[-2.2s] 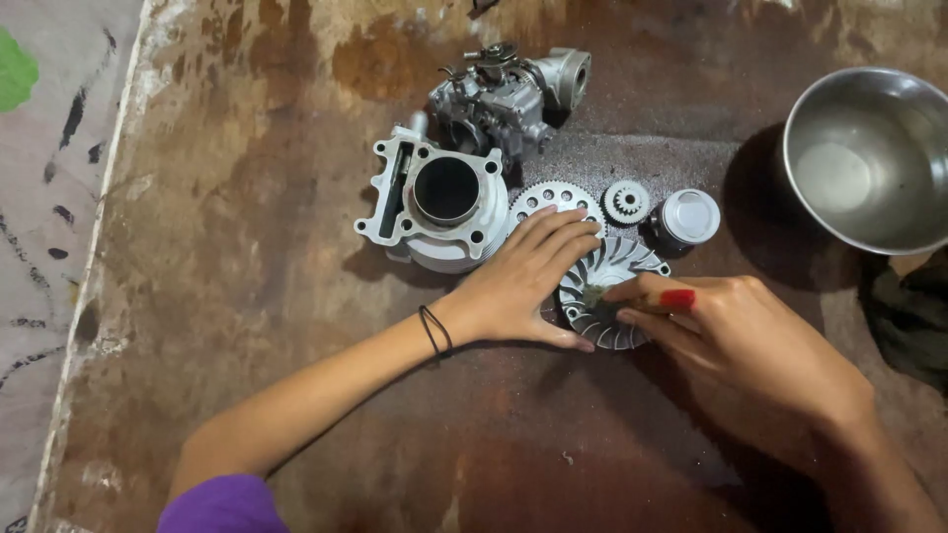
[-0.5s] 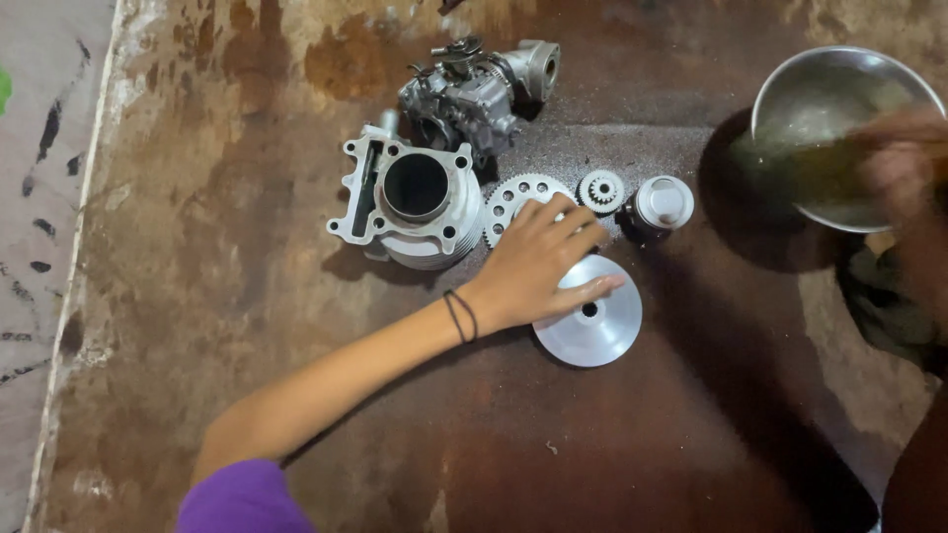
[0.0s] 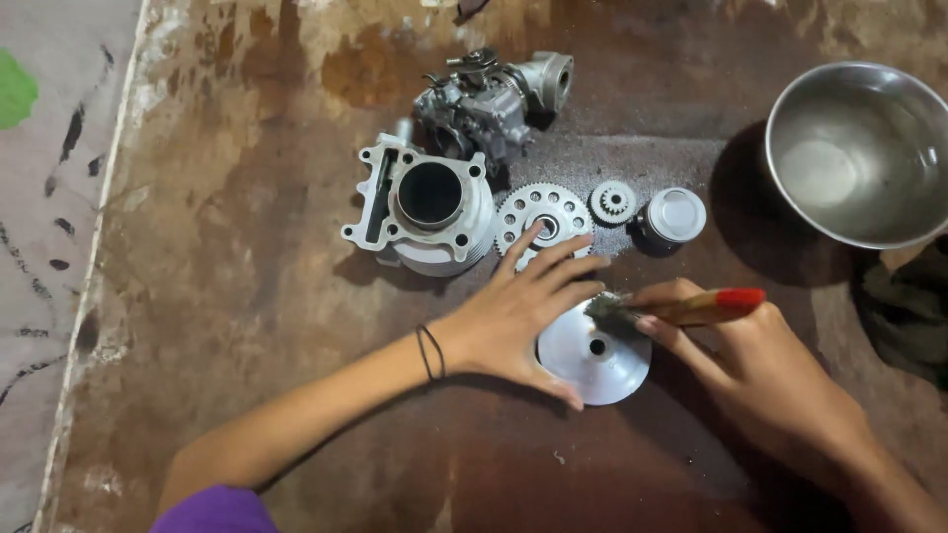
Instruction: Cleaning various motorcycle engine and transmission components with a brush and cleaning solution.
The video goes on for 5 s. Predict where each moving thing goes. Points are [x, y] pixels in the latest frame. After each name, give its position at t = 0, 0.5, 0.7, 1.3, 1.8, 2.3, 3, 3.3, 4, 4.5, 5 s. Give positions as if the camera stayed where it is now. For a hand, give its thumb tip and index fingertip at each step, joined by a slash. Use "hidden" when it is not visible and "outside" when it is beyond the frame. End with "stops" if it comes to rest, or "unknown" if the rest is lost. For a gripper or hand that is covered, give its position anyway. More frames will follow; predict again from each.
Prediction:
wooden brush with red-tipped handle: [674, 308] [676, 315] [670, 317] [647, 350] [675, 295] [647, 375] [641, 320] [643, 288] [584, 265] [545, 278] [561, 305]
silver finned pulley disc: [595, 346] [593, 341] [593, 341] [588, 312] [588, 304] [582, 296] stops
large gear with holes: [544, 231] [544, 229] [542, 198] [542, 184] stops
left hand: [576, 402]/[597, 278] [531, 291]/[582, 224] [525, 269]/[588, 199] [585, 384]/[583, 236] [581, 375]/[588, 232] [571, 364]/[581, 230] [580, 367]/[580, 233] [584, 371]/[581, 229] [576, 365]/[539, 245] stops
right hand: [648, 322]/[637, 299] [645, 334]/[628, 304] [640, 335]/[626, 307] [638, 369]/[620, 349] [636, 327]/[622, 295] [626, 378]/[618, 348] [624, 331]/[611, 310] [626, 291]/[615, 272] [585, 278]/[585, 252] [562, 302]/[553, 276] [574, 337]/[554, 306]

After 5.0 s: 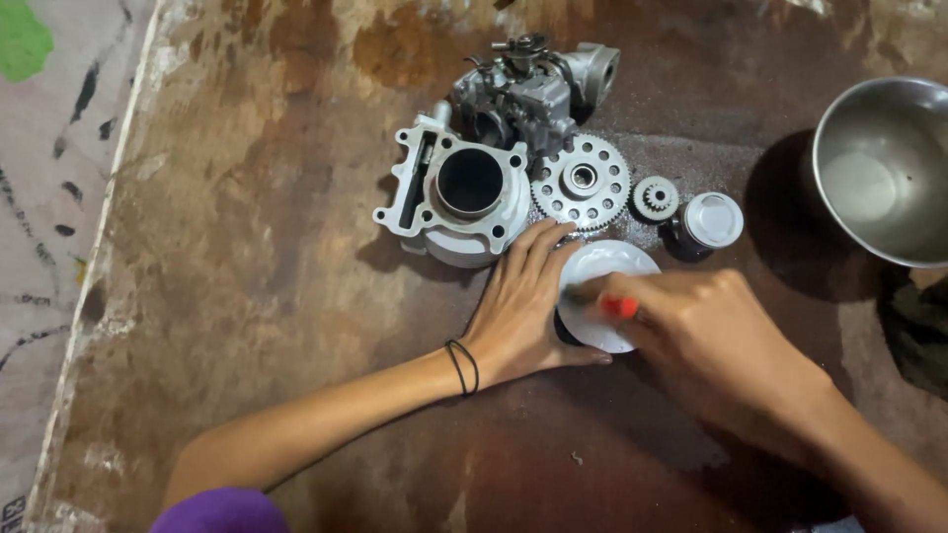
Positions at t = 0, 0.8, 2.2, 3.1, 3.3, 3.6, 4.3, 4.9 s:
wooden brush with red-tipped handle: [601, 303] [695, 360] [655, 250] [586, 309] [595, 297] [585, 327] [679, 344] [730, 307]
left hand: [604, 360]/[571, 234] [605, 354]/[607, 241] [604, 358]/[576, 234] [600, 354]/[569, 232] [600, 351]/[570, 231] stops
right hand: [613, 337]/[594, 304] [660, 356]/[661, 326] [647, 257]/[652, 239] [599, 328]/[591, 308] [600, 315]/[585, 292] [603, 338]/[586, 311] [637, 348]/[638, 322] [673, 324]/[677, 302]

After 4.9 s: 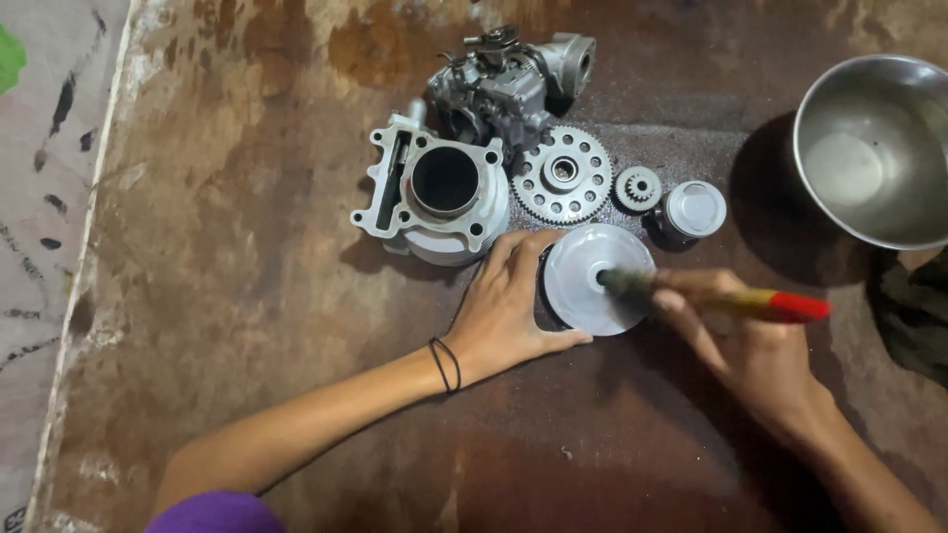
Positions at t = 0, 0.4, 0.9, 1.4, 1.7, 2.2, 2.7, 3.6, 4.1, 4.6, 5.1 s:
wooden brush with red-tipped handle: [711, 298] [721, 295] [736, 264] [690, 262] [679, 235] [599, 227] [575, 221] [564, 306] [635, 289] [670, 295] [690, 301]
right hand: [655, 318]/[658, 295] [677, 297]/[676, 275] [680, 285]/[681, 271] [661, 276]/[652, 261] [654, 257]/[648, 239] [595, 250]/[594, 227] [579, 252]/[588, 228] [581, 323]/[561, 295] [607, 326]/[595, 298] [637, 325]/[625, 306] [659, 307]/[649, 280]

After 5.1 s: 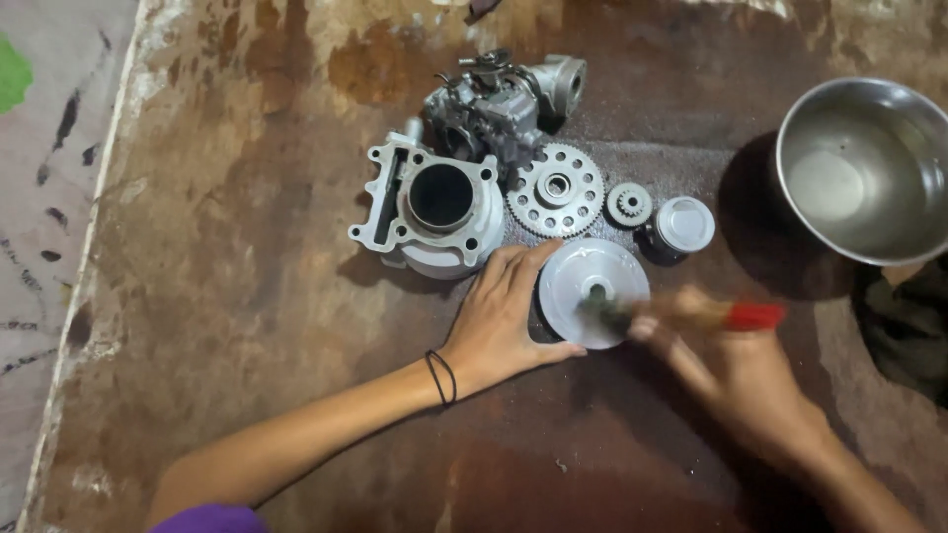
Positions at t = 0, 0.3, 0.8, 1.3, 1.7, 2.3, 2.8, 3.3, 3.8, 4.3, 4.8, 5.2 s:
wooden brush with red-tipped handle: [681, 314] [689, 299] [678, 302] [662, 333] [677, 332] [653, 374] [673, 330] [629, 398] [661, 330] [629, 390] [611, 325] [627, 291]
right hand: [652, 320]/[642, 293] [654, 306]/[651, 288] [641, 322]/[637, 292] [634, 342]/[629, 314] [635, 352]/[629, 320] [628, 353]/[629, 331] [621, 344]/[634, 325] [612, 368]/[614, 346] [614, 345]/[629, 324] [617, 358]/[619, 340] [593, 345]/[593, 320] [600, 317]/[604, 293]

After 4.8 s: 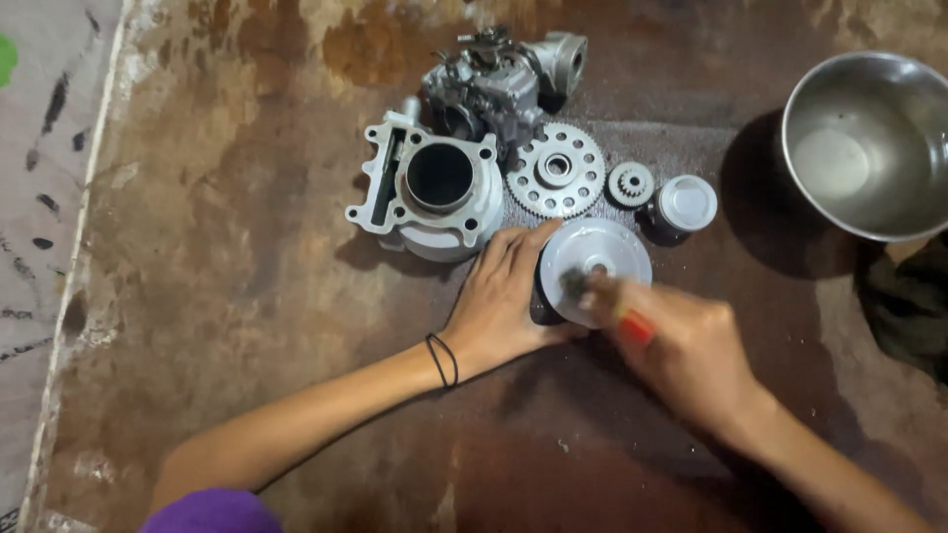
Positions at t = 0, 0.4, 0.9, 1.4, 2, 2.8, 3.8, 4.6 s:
wooden brush with red-tipped handle: [610, 308] [627, 274] [633, 327] [711, 246] [714, 265] [590, 262] [563, 295] [646, 295]
right hand: [592, 329]/[592, 304] [599, 301]/[603, 276] [616, 320]/[623, 299] [659, 274]/[656, 259] [669, 289]/[665, 267] [602, 273]/[584, 239] [564, 310]/[554, 286] [610, 308]/[604, 282]

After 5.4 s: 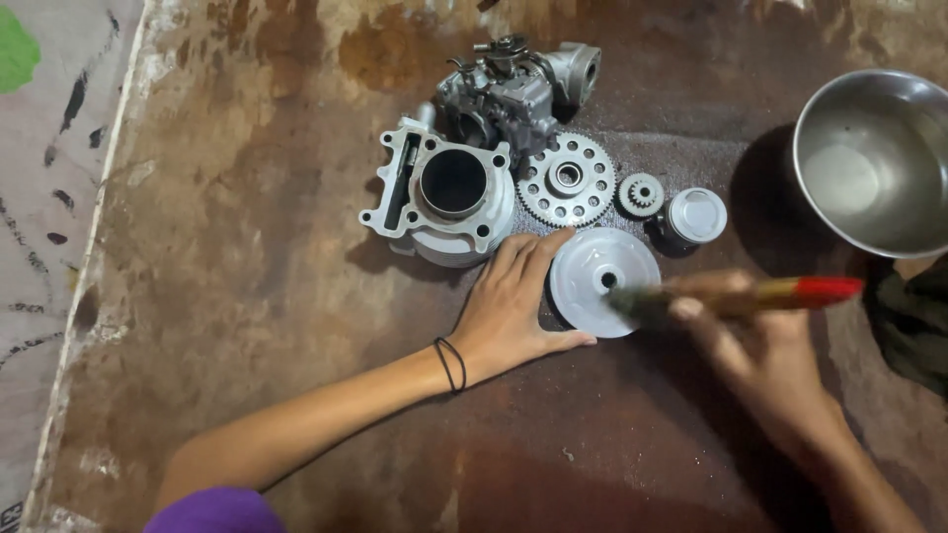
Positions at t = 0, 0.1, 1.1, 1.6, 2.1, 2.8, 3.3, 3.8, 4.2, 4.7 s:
wooden brush with red-tipped handle: [733, 298] [742, 292] [652, 254] [618, 242] [569, 298] [625, 274] [629, 365] [724, 315] [711, 332] [726, 270]
left hand: [589, 345]/[564, 227] [589, 344]/[565, 227] [592, 349]/[566, 228] [593, 351]/[563, 226] [589, 347]/[559, 223] [589, 348]/[561, 224] [581, 343]/[585, 241] [589, 341]/[590, 257] [588, 341]/[591, 259] [593, 345]/[576, 230]
right hand: [671, 324]/[665, 302] [692, 297]/[688, 280] [641, 255]/[644, 237] [615, 266]/[630, 258] [580, 320]/[571, 299] [599, 305]/[596, 288] [610, 364]/[604, 329] [676, 315]/[676, 298] [673, 323]/[670, 301] [683, 292]/[678, 272]

